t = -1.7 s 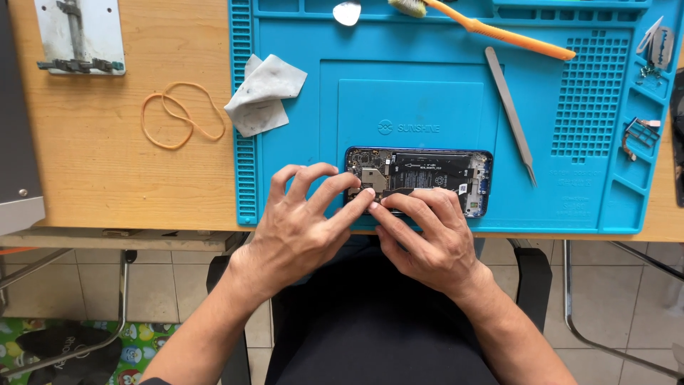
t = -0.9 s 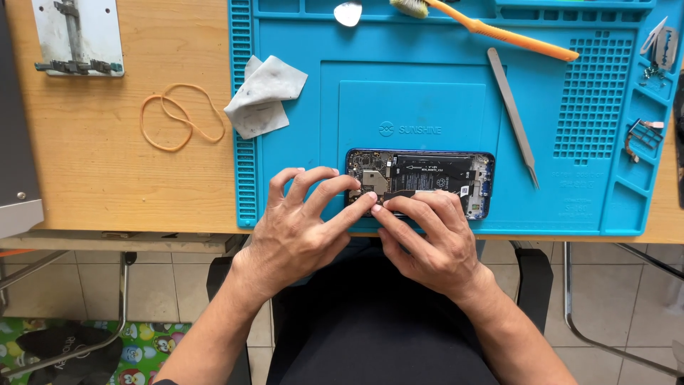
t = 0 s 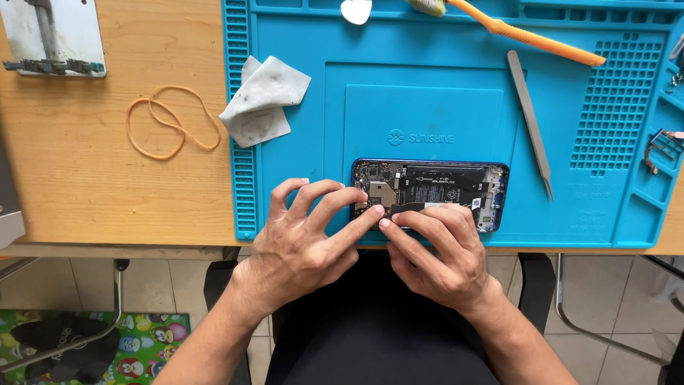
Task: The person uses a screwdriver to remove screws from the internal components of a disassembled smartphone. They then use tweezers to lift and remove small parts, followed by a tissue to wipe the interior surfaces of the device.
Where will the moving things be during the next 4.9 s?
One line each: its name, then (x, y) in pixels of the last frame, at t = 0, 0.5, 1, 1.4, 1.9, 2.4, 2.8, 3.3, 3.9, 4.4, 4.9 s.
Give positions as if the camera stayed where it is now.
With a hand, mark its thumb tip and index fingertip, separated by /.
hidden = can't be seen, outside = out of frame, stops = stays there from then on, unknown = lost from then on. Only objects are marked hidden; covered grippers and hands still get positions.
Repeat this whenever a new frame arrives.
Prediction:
tiny black camera module: hidden hidden hidden hidden hidden outside (464, 182) (426, 183) (382, 185) hidden hidden
left hand: (352, 230)/(377, 209) (353, 230)/(383, 211) (352, 259)/(367, 241) (361, 253)/(375, 233) (346, 227)/(359, 221) (347, 220)/(356, 217) (334, 226)/(342, 215) (327, 220)/(335, 211) (340, 226)/(356, 202) (342, 226)/(349, 208) (338, 222)/(349, 208)
right hand: (393, 237)/(385, 222) (403, 245)/(393, 231) (586, 211)/(582, 198) (558, 208)/(547, 195) outside outside (485, 190)/(472, 192) (361, 203)/(342, 183) (383, 202)/(378, 186) (370, 198)/(378, 202) (377, 193)/(391, 200)

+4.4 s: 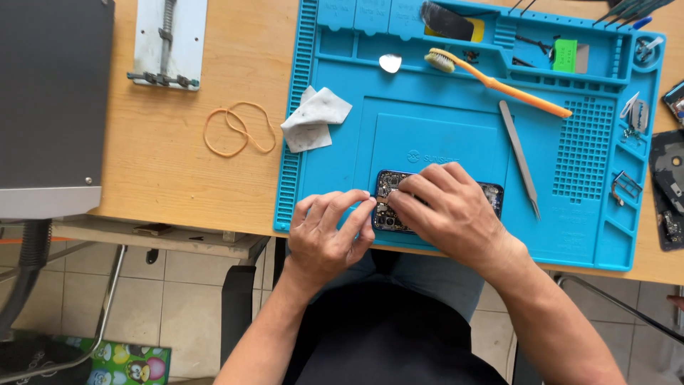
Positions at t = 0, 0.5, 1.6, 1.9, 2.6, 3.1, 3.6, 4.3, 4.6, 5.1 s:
clean white tissue: hidden hidden hidden hidden (633, 292) (576, 303) (495, 319) (442, 382) (414, 375) outside
left hand: (369, 216)/(375, 203) (366, 213)/(376, 201) (349, 204)/(360, 197) (342, 202)/(342, 190) (346, 205)/(352, 194) (360, 212)/(371, 207) (478, 311)/(493, 288) (439, 374)/(435, 364) (421, 372)/(407, 383) (406, 382)/(408, 371)
right hand: (391, 198)/(398, 201) (400, 189)/(409, 198) outside (651, 259)/(607, 238) (617, 291)/(631, 278) (626, 271)/(654, 258) (518, 333)/(516, 322) outside/(477, 362) outside/(443, 339) outside/(421, 383)

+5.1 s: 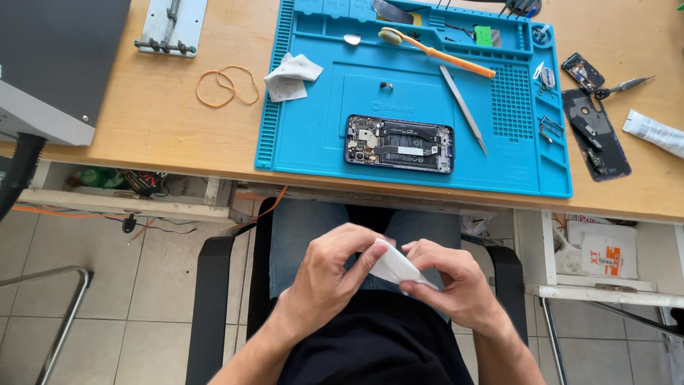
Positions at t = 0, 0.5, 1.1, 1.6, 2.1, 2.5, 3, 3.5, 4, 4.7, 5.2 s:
metal tweezers: (464, 109) (464, 109) (464, 109) (464, 109) (464, 109) (462, 103) (518, 96) (524, 237) (511, 237) (492, 250) (484, 251)
clean white tissue: (400, 267) (398, 267) (399, 268) (347, 223) (313, 129) (315, 135) (335, 162) (383, 243) (389, 249) (403, 261) (401, 270)
white wooden drawer: (611, 260) (611, 260) (611, 260) (608, 253) (604, 245) (600, 238) stops
left hand: (384, 248)/(387, 249) (410, 247)/(404, 244) (409, 235)/(403, 235) (356, 187)/(364, 183) (316, 98)/(308, 95) (315, 116)/(310, 106) (339, 154)/(338, 146) (391, 237)/(392, 224) (398, 245)/(400, 231) (399, 253)/(406, 243) (401, 252)/(401, 244)
right hand: (400, 285)/(402, 277) (402, 269)/(397, 252) (408, 262)/(402, 251) unknown

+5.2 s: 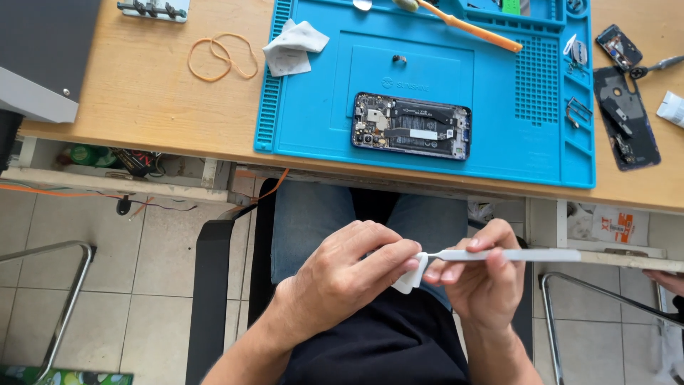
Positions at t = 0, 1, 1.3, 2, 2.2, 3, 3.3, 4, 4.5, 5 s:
metal tweezers: (502, 256) (391, 99) (385, 84) (342, 92) (343, 104) (334, 94) (369, 100) (326, 84) (414, 59) (439, 96)
clean white tissue: (410, 273) (371, 124) (364, 126) (351, 110) (354, 115) (351, 107) (358, 119) (364, 123) (368, 125) (370, 139)
left hand: (413, 257)/(413, 247) (371, 162)/(377, 139) (330, 132)/(342, 127) (328, 121)/(341, 117) (327, 120)/(341, 117) (335, 125)/(341, 117) (334, 127)/(341, 120) (338, 134)/(336, 125) (339, 134)/(340, 129) (364, 152)/(362, 149)
right hand: (498, 250)/(472, 252) (388, 138)/(382, 128) (384, 132)/(376, 122) (351, 124)/(353, 118) (353, 136)/(352, 127) (348, 116)/(357, 119) (366, 133)/(364, 124) (344, 108)/(359, 114) (388, 109)/(378, 116) (408, 150)/(392, 166)

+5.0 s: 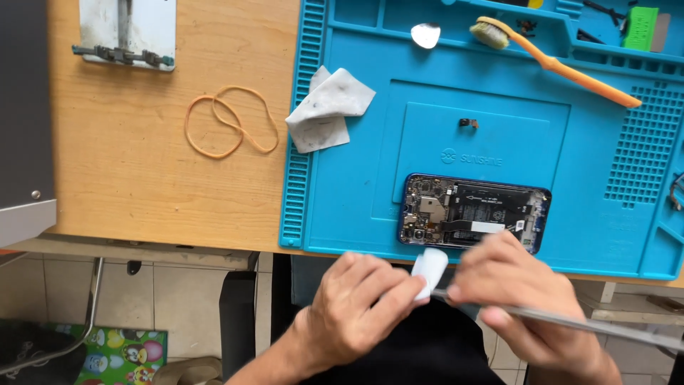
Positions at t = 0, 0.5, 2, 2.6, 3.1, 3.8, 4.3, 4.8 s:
opened blue smartphone: (473, 215) (473, 215) (473, 215) (537, 257) outside (539, 330) (493, 218) (490, 214)
metal tweezers: (561, 320) (683, 355) outside (682, 255) (640, 202) stops
clean white tissue: (430, 272) (468, 299) hidden hidden hidden hidden hidden hidden
left hand: (423, 296)/(418, 282) (476, 320)/(484, 313) (440, 247)/(450, 174) (515, 304)/(520, 213) outside/(611, 334) (540, 345)/(566, 310) (453, 254)/(459, 198) (451, 244)/(451, 213)
right hand: (485, 316)/(453, 295) outside outside (579, 284)/(658, 197) outside/(478, 347) outside/(502, 295) (457, 251)/(492, 178) (498, 258)/(523, 213)

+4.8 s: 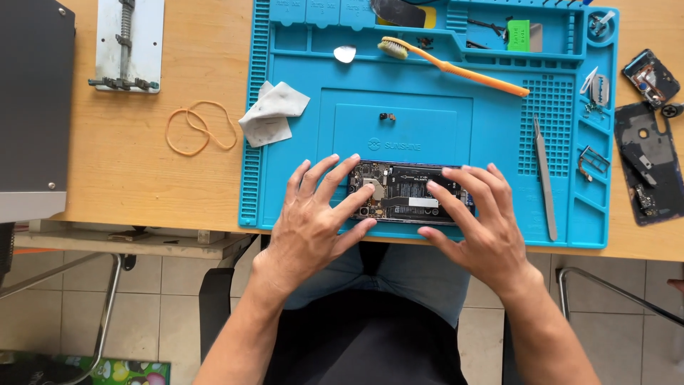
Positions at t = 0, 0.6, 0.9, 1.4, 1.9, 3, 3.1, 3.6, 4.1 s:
tiny black camera module: (387, 117) (387, 117) (387, 117) (370, 175) (350, 183) (360, 180) stops
left hand: (375, 219)/(370, 190) (363, 203)/(361, 180) (344, 194)/(344, 176) (340, 192)/(338, 173) (334, 188)/(343, 179) (324, 190)/(349, 186) stops
right hand: (418, 229)/(431, 187) (448, 199)/(447, 180) (398, 115)/(394, 99) (380, 173)/(374, 178) (364, 183)/(359, 189) (379, 195)/(359, 188) (381, 194)/(358, 184) (379, 194)/(363, 190) (391, 196)/(361, 187)

